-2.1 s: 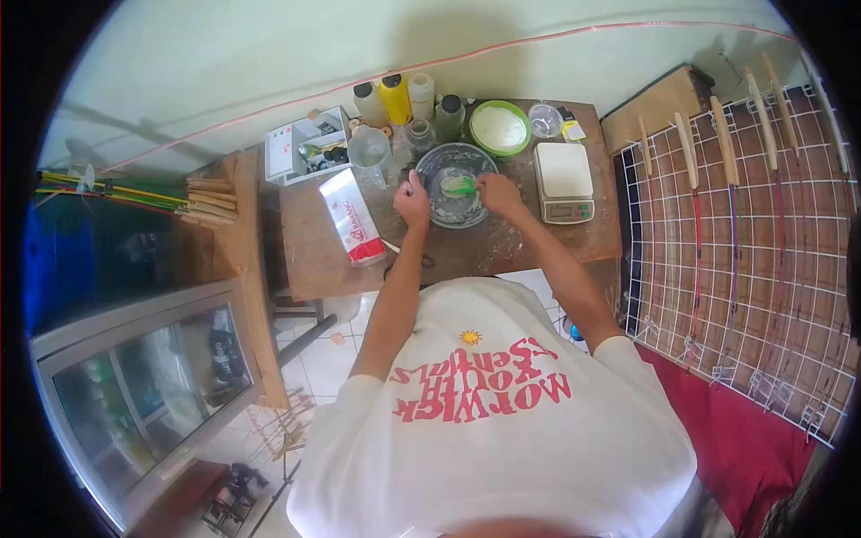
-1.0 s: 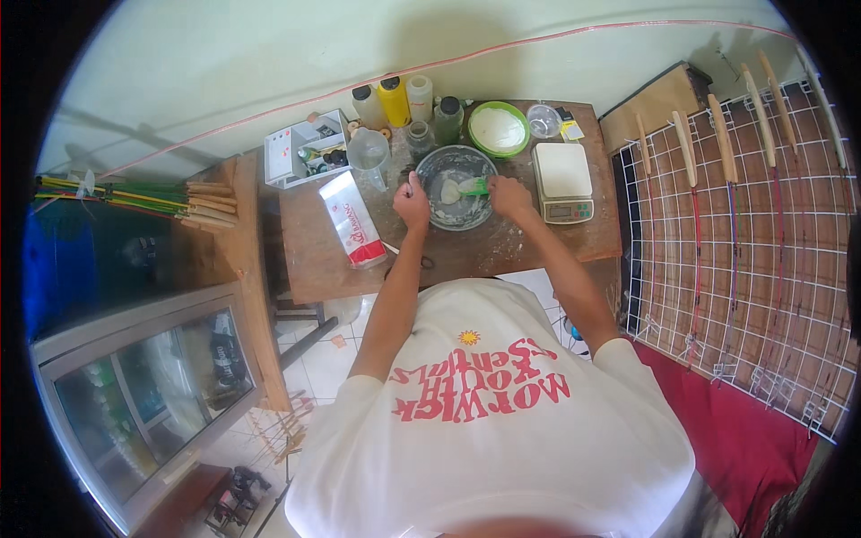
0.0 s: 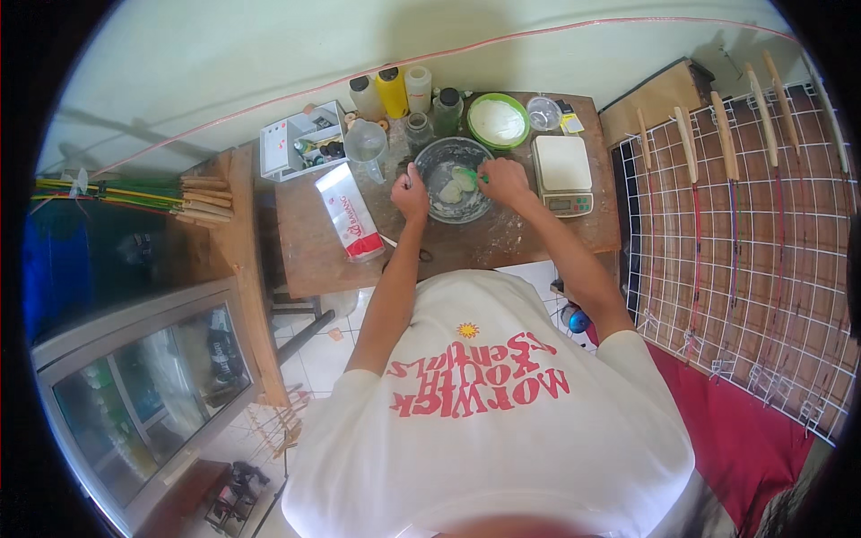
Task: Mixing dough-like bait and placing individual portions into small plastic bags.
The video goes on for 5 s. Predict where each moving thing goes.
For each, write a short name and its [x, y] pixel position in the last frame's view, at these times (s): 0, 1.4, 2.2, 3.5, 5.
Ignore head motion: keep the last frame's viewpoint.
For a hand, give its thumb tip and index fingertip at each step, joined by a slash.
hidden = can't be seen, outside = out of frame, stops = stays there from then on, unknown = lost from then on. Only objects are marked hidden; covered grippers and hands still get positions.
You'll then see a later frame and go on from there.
green plastic spoon: [470, 176] [457, 196] [463, 194] [461, 182] [465, 178]
pale bait dough: [453, 190] [445, 203] [447, 196] [444, 183] [435, 172]
right hand: [483, 181]/[485, 180] [466, 202]/[470, 200] [472, 202]/[472, 197] [472, 190]/[480, 195] [478, 181]/[483, 181]

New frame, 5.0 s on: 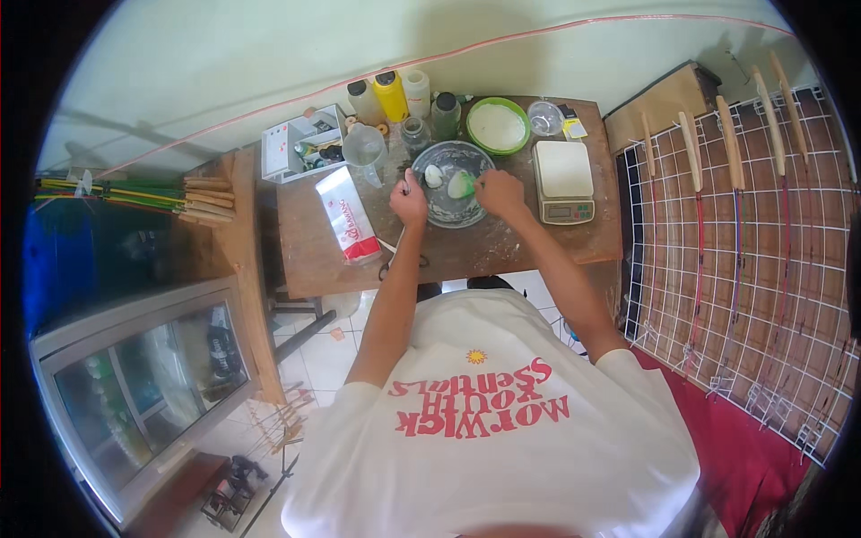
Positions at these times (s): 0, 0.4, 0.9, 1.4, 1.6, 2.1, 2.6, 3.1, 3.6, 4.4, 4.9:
green plastic spoon: [465, 184] [456, 188] [460, 182] [453, 167] [452, 173] [454, 173] [457, 179] [458, 188] [442, 180] [443, 177] [470, 179]
right hand: [479, 188]/[484, 188] [472, 190]/[474, 190] [474, 186]/[476, 185] [466, 167]/[470, 168] [463, 168]/[469, 169] [469, 172]/[472, 172] [471, 174]/[473, 174] [470, 196]/[475, 198] [456, 185]/[459, 186] [457, 175]/[462, 171] [483, 182]/[489, 180]

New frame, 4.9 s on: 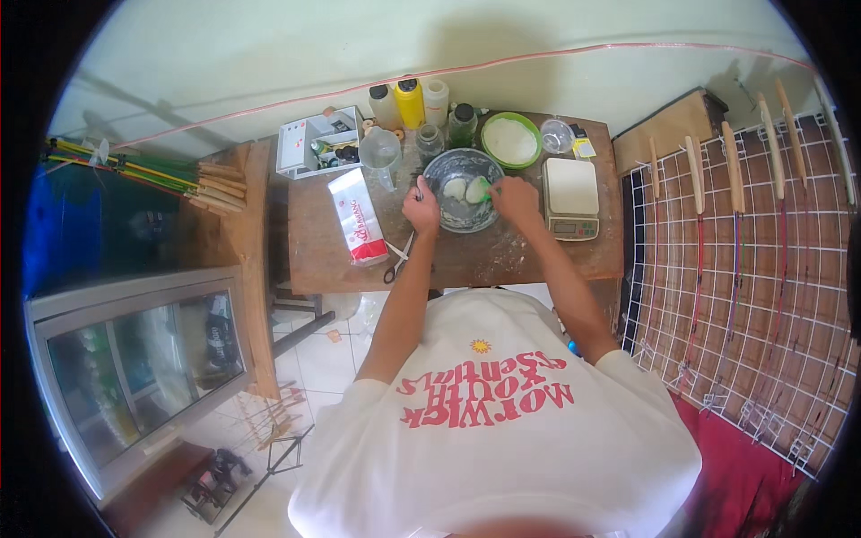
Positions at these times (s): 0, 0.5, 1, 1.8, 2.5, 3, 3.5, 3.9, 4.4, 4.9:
green plastic spoon: [480, 190] [463, 190] [449, 197] [449, 196] [459, 191] [460, 209] [474, 185] [464, 180] [452, 204] [480, 189]
pale bait dough: [457, 188] [450, 198] [444, 201] [447, 201] [446, 197] [450, 212] [448, 185] [449, 182] [447, 210] [448, 186]
right hand: [492, 193]/[498, 192] [476, 198]/[476, 193] [461, 206]/[463, 204] [454, 178]/[456, 173] [472, 195]/[475, 190] [474, 218]/[473, 212] [483, 192]/[484, 185] [475, 192]/[478, 190] [464, 212]/[467, 210] [488, 195]/[491, 190]

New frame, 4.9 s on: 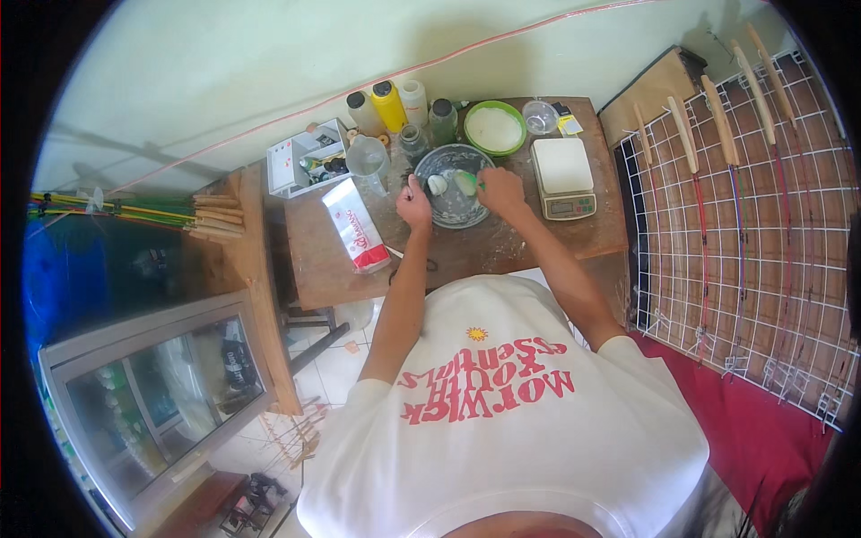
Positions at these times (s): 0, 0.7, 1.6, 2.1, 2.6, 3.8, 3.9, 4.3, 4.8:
green plastic spoon: [470, 182] [443, 188] [443, 192] [445, 179] [460, 184] [456, 196] [463, 189] [452, 183] [458, 184]
right hand: [478, 187]/[480, 181] [454, 198]/[459, 193] [455, 214]/[454, 209] [461, 181]/[468, 184] [474, 197]/[475, 190] [475, 205]/[472, 197] [481, 200]/[479, 192] [465, 196]/[467, 190] [476, 194]/[472, 184]

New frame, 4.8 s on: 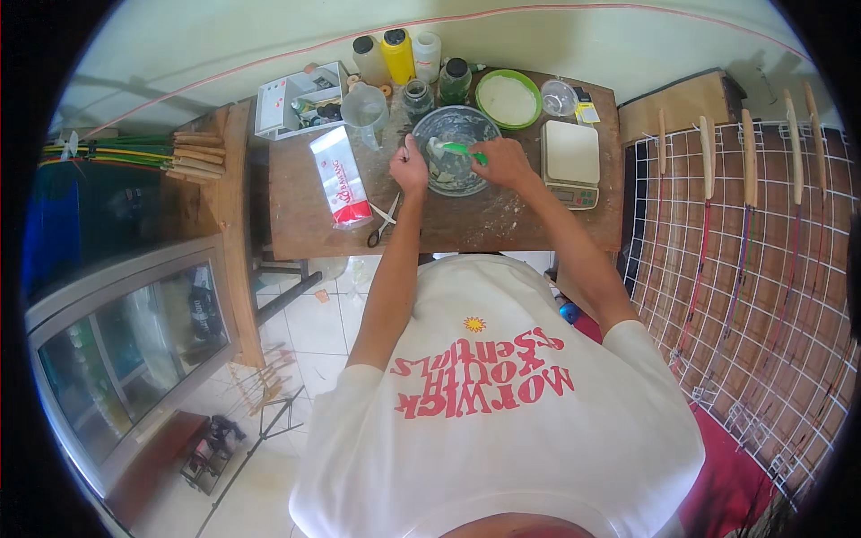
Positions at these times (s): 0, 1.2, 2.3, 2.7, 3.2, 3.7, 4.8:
green plastic spoon: [457, 149] [472, 154] [459, 166] [492, 164] [473, 183] [497, 166] [472, 186]
clear mixing bowl: [456, 151] [459, 155] [471, 169] [478, 169] [483, 169] [474, 168] [470, 167]
pale bait dough: [437, 148] [437, 149] [447, 169] [476, 165] [464, 187] [468, 169] [457, 170]
left hand: [409, 137]/[410, 165] [412, 138]/[409, 166] [418, 150]/[415, 176] [427, 147]/[421, 173] [437, 148]/[429, 172] [428, 141]/[421, 166] [350, 202]/[331, 173]
right hand: [475, 163]/[473, 151] [490, 160]/[486, 151] [476, 173]/[481, 165] [504, 172]/[509, 165] [491, 199]/[491, 195] [506, 178]/[510, 168] [358, 189]/[359, 174]

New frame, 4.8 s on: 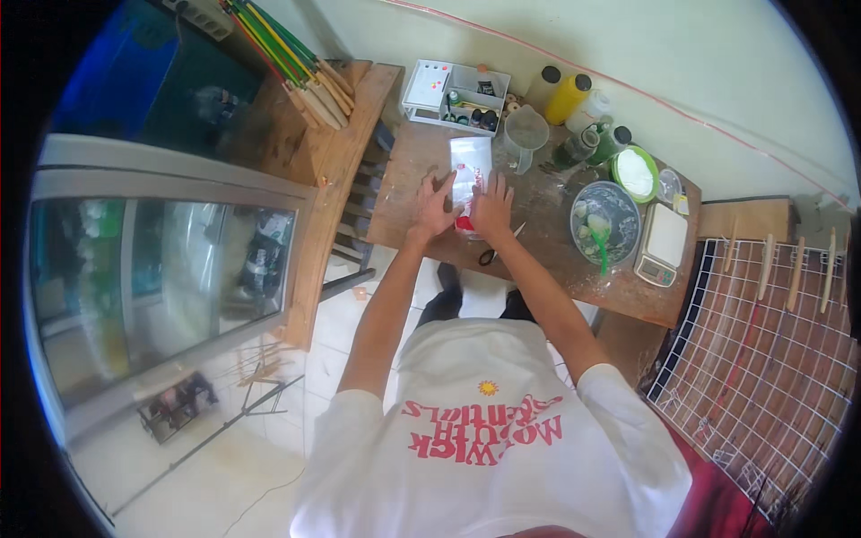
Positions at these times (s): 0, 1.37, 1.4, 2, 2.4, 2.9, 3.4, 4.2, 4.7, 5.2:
pale bait dough: [587, 219] [587, 219] [587, 219] [587, 219] [587, 219] [587, 219] [587, 219] [589, 238] [587, 232] [582, 237]
small clear plastic bag: hidden [491, 160] [495, 153] [495, 183] [484, 189] [469, 195] [508, 202] [531, 188] stops
left hand: [462, 213]/[454, 177] [466, 227]/[462, 183] [465, 227]/[460, 185] [473, 200]/[475, 189] [474, 208]/[470, 202] [449, 182]/[446, 179] [514, 217]/[508, 213] [554, 211]/[546, 214] stops
right hand: [474, 204]/[477, 190] [507, 177]/[505, 175] [511, 174]/[507, 174] [523, 189]/[518, 190] [477, 200]/[483, 200] [523, 227]/[528, 228] [607, 246]/[607, 245] [618, 240]/[614, 237] [616, 233]/[611, 232] [605, 242]/[601, 239]

